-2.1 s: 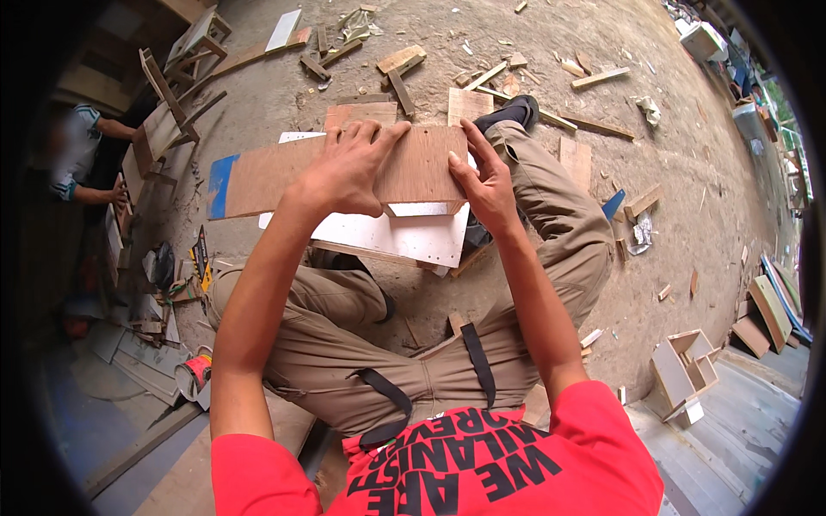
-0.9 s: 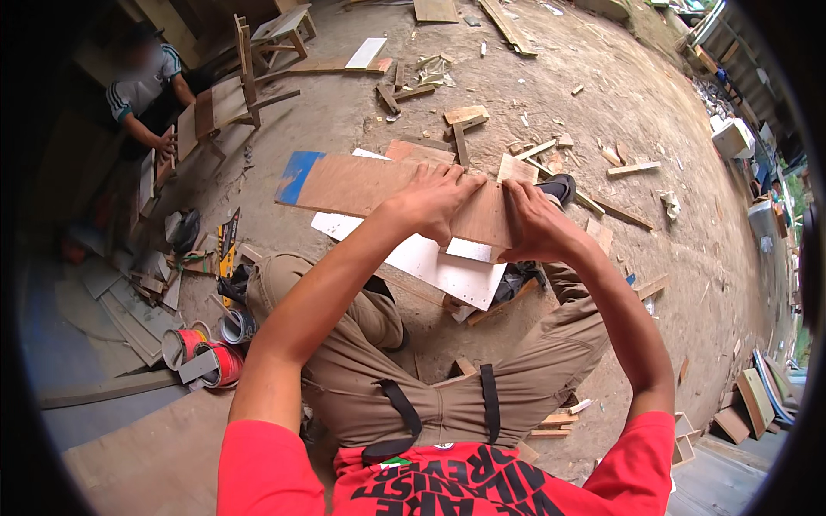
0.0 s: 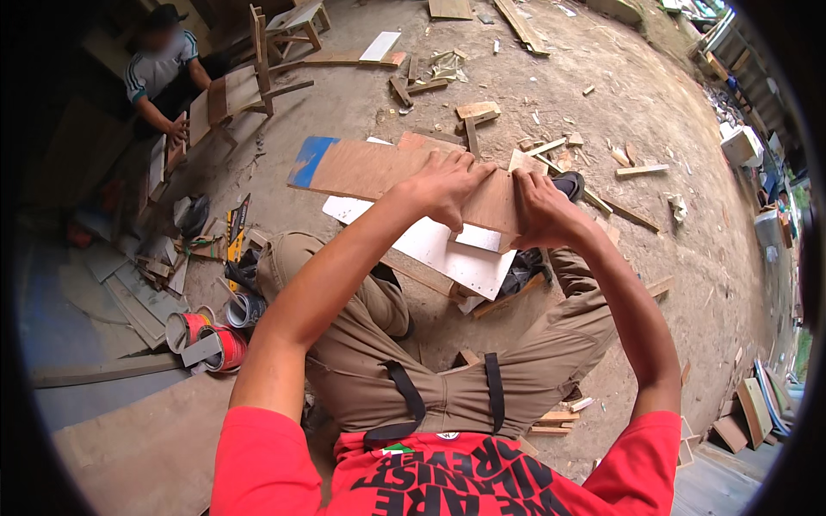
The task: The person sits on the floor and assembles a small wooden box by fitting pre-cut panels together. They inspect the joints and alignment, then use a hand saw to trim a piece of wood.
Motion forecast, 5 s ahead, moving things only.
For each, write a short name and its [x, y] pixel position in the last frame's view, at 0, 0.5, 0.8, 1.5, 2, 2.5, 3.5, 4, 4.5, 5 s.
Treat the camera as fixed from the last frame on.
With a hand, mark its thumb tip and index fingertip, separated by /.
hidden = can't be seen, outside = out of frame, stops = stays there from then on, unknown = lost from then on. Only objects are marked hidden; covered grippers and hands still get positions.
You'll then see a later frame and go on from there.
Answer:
long plywood plank with blue end: [401, 183] [404, 176] [411, 177] [407, 176] [408, 178] [412, 174] [408, 171] [408, 176] [417, 180] [422, 180]
left hand: [454, 231]/[491, 165] [452, 229]/[490, 162] [449, 232]/[487, 154] [453, 229]/[481, 157] [453, 230]/[479, 157] [451, 228]/[480, 156] [450, 217]/[479, 153] [445, 230]/[467, 148] [466, 162]/[443, 155] [446, 153]/[430, 159]
right hand: [517, 246]/[522, 174] [517, 244]/[522, 181] [520, 237]/[522, 181] [520, 245]/[522, 169] [513, 250]/[519, 171] [521, 239]/[518, 169] [520, 239]/[520, 169] [519, 236]/[521, 177] [521, 241]/[518, 173] [544, 180]/[563, 155]

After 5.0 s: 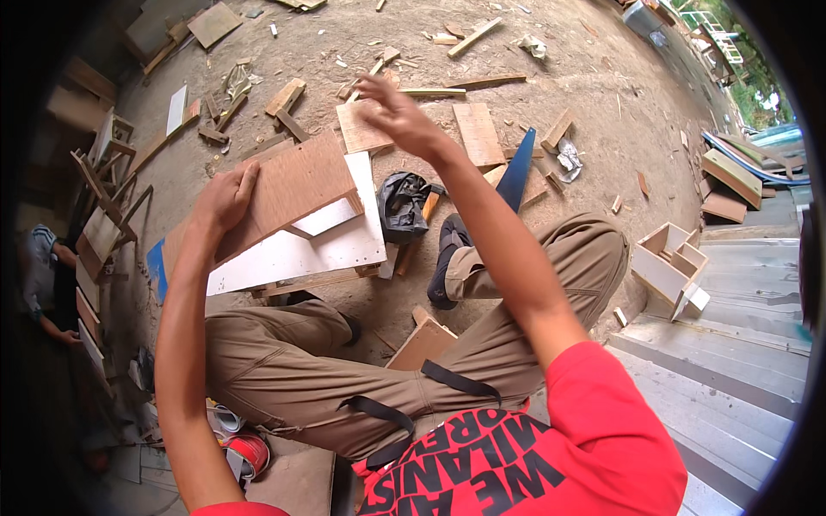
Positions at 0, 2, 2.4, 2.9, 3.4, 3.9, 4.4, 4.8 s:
hand saw with orange handle: [512, 184] [433, 195] [427, 126] [396, 150] [402, 152] [451, 181] [461, 255] [404, 160]
left hand: [255, 166]/[252, 179] [280, 147]/[273, 160] [279, 145]/[268, 161] [307, 161]/[297, 117] [343, 203]/[363, 139] [359, 164]/[363, 132] [354, 167]/[318, 126] [353, 165]/[313, 138]
right hand: [351, 119]/[367, 79] [490, 373]/[479, 277] [363, 168]/[402, 146] [352, 168]/[372, 168] [356, 165]/[374, 165] [511, 194]/[485, 212] [563, 296]/[537, 312] [366, 205]/[384, 172]

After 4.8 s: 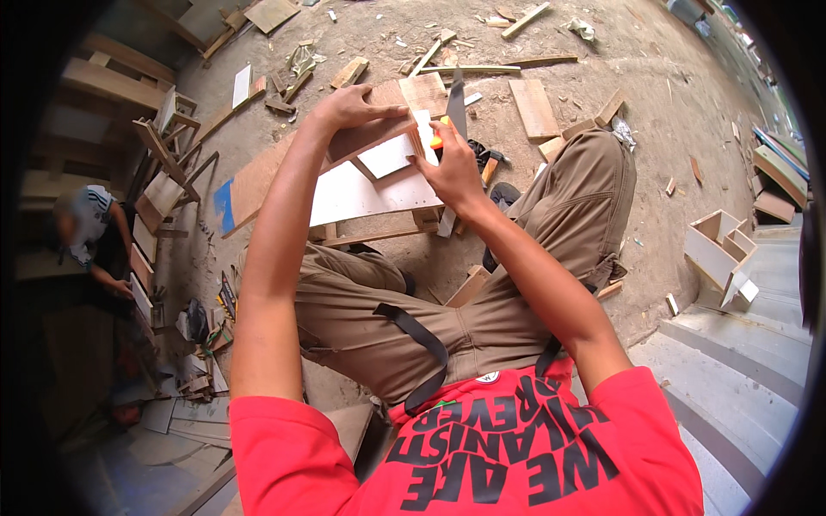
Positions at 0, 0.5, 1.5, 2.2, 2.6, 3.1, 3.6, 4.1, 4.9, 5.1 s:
long plywood plank with blue end: [314, 144] [321, 165] [317, 164] [317, 171] [318, 175] [325, 170] [329, 170] [328, 171] [337, 169] [334, 163]
small white-lined wooden box: [386, 155] [390, 140] [386, 138] [393, 137] [392, 139] [396, 139] [397, 143] [394, 141] [390, 146] [387, 145]
hand saw with orange handle: [452, 116] [420, 82] [521, 194] [444, 196] [425, 199] [427, 194] [431, 175] [428, 191] [437, 195] [435, 187]
left hand: [405, 117]/[369, 100] [390, 93]/[347, 100] [386, 91]/[339, 95] [393, 90]/[344, 90] [392, 91]/[392, 74] [391, 87]/[392, 84] [393, 89]/[390, 85] [391, 88]/[389, 85] [384, 90]/[383, 88] [383, 88]/[383, 86]
right hand: [417, 150]/[432, 122] [407, 109]/[409, 96] [624, 163]/[633, 182] [503, 203]/[491, 197] [496, 216]/[484, 218] [488, 196]/[489, 202] [495, 159]/[492, 165] [490, 204]/[483, 225] [499, 227]/[491, 229] [494, 222]/[487, 221]

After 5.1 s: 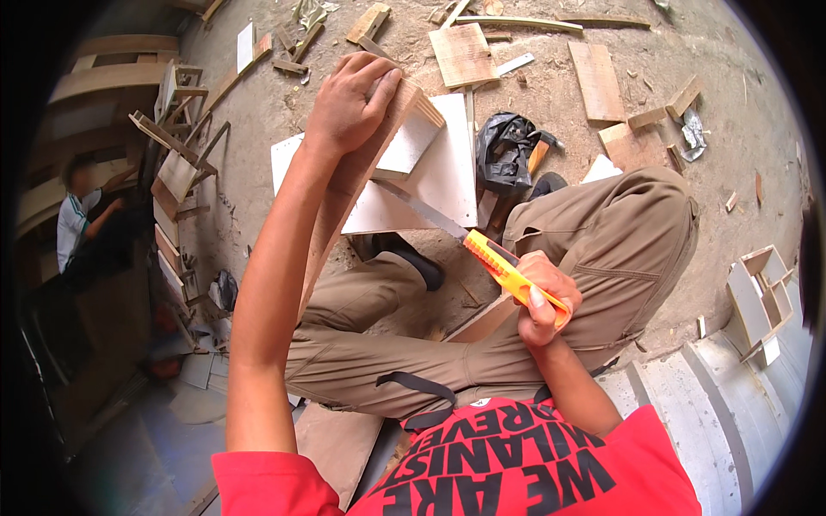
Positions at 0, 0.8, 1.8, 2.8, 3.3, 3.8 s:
hand saw with orange handle: [462, 236] [475, 248] [488, 254] [493, 263] [496, 264] [483, 248]
right hand: [527, 298]/[519, 291] [548, 317]/[541, 310] [561, 321]/[553, 313] [575, 335]/[562, 320] [580, 336]/[564, 325] [552, 320]/[556, 305]

